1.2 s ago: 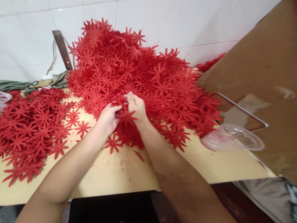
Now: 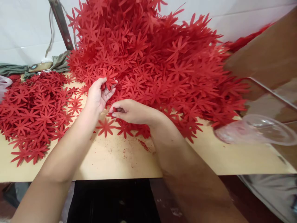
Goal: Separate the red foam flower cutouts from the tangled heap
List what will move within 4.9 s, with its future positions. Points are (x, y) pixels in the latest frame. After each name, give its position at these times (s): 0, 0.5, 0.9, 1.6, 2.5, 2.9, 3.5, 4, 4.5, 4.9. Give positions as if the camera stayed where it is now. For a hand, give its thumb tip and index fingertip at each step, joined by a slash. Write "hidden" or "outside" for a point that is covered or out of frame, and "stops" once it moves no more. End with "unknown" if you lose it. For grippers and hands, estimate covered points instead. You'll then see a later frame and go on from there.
bunch of red foam flower cutouts: (109, 82) (111, 85) (106, 79) (121, 81) (121, 79) (123, 82) (128, 85) (126, 86) stops
left hand: (107, 77)/(107, 78) (108, 82)/(107, 84) (103, 78)/(101, 82) (117, 80)/(110, 83) (119, 79)/(111, 85) (123, 78)/(115, 91) (126, 87)/(122, 87) (123, 84)/(116, 90) (125, 78)/(125, 88) (122, 83)/(118, 91)
right hand: (113, 115)/(110, 119) (116, 90)/(113, 93) (111, 94)/(113, 93) (129, 73)/(123, 91) (132, 78)/(136, 70) (121, 86)/(124, 80) (143, 79)/(149, 74) (134, 74)/(135, 75) (125, 81)/(127, 82) (147, 67)/(139, 75)

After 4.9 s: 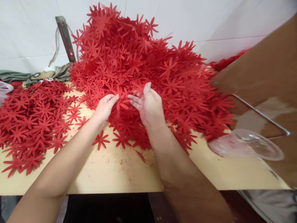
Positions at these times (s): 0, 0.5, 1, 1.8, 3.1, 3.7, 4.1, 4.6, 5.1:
bunch of red foam flower cutouts: (123, 99) (126, 101) (119, 101) (123, 101) (122, 100) (127, 100) (120, 103) (123, 100) (128, 98)
left hand: (121, 95)/(117, 102) (126, 95)/(123, 104) (120, 90)/(117, 103) (121, 97)/(118, 102) (119, 92)/(113, 104) (125, 99)/(119, 104) (122, 94)/(120, 104) (121, 95)/(114, 106) (132, 101)/(127, 104)
right hand: (143, 82)/(137, 89) (127, 92)/(129, 98) (116, 98)/(117, 99) (142, 87)/(146, 90) (127, 94)/(124, 93) (135, 90)/(135, 92) (119, 97)/(120, 98) (128, 91)/(129, 91) (133, 92)/(133, 94)

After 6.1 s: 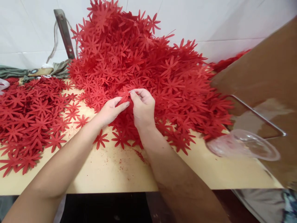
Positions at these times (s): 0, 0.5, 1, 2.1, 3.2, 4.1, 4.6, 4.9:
bunch of red foam flower cutouts: (126, 98) (128, 101) (122, 99) (123, 100) (123, 100) (122, 101) (120, 103) (125, 97)
left hand: (133, 103)/(129, 104) (127, 104)/(125, 104) (119, 90)/(117, 108) (122, 93)/(119, 105) (119, 88)/(125, 107) (118, 97)/(114, 103) (119, 95)/(112, 103) (112, 91)/(113, 94)
right hand: (131, 92)/(131, 93) (148, 90)/(154, 89) (142, 84)/(143, 90) (122, 96)/(123, 96) (124, 93)/(128, 100) (124, 90)/(119, 99) (114, 99)/(117, 101) (121, 94)/(124, 102)

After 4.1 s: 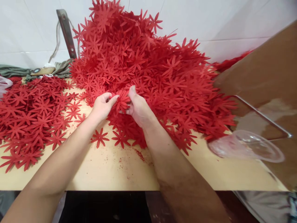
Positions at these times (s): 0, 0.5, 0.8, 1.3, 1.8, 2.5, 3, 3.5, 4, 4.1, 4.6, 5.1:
bunch of red foam flower cutouts: (122, 100) (120, 102) (126, 96) (120, 98) (121, 98) (124, 95) (128, 89) (129, 92) (132, 92) (132, 92) (131, 94) (130, 95)
left hand: (119, 96)/(114, 102) (120, 94)/(112, 102) (112, 90)/(113, 93) (123, 93)/(117, 99) (117, 94)/(112, 100) (120, 100)/(119, 101) (124, 98)/(117, 104) (122, 103)/(116, 103) (122, 104)/(122, 98) (122, 104)/(120, 101) (115, 94)/(117, 97) (117, 100)/(116, 94)
right hand: (124, 88)/(120, 98) (115, 98)/(117, 99) (121, 93)/(124, 101) (117, 99)/(116, 99) (114, 101)/(113, 103) (119, 99)/(122, 97) (123, 91)/(124, 99) (126, 95)/(130, 93) (134, 95)/(136, 93) (134, 95)/(136, 93) (132, 91)/(133, 93) (129, 95)/(135, 93)

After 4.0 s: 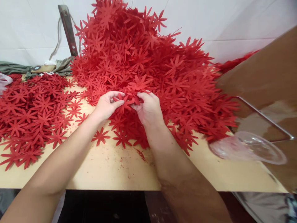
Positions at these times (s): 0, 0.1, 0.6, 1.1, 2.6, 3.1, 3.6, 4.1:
left hand: (124, 103)/(124, 97) (124, 103)/(122, 100) (117, 92)/(119, 96) (119, 99)/(118, 93) (118, 94)/(117, 96) (116, 99)/(118, 91) (119, 99)/(120, 93) (131, 98)/(128, 91)
right hand: (136, 94)/(138, 93) (136, 95)/(138, 92) (134, 90)/(136, 92) (131, 94)/(137, 93) (127, 88)/(132, 97) (130, 94)/(135, 90) (126, 94)/(129, 94) (138, 90)/(138, 88)

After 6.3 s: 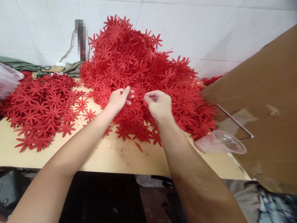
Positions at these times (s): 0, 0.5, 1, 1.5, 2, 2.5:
bunch of red foam flower cutouts: (136, 99) (128, 97) (142, 91) hidden hidden hidden
left hand: (130, 87)/(134, 94) (121, 91)/(123, 94) (141, 94)/(140, 93) (124, 95)/(126, 92) (104, 94)/(108, 92) (86, 96)/(83, 92)
right hand: (143, 96)/(145, 97) (132, 98)/(136, 93) (142, 92)/(143, 94) (155, 93)/(156, 87) (143, 95)/(142, 95) (155, 96)/(156, 90)

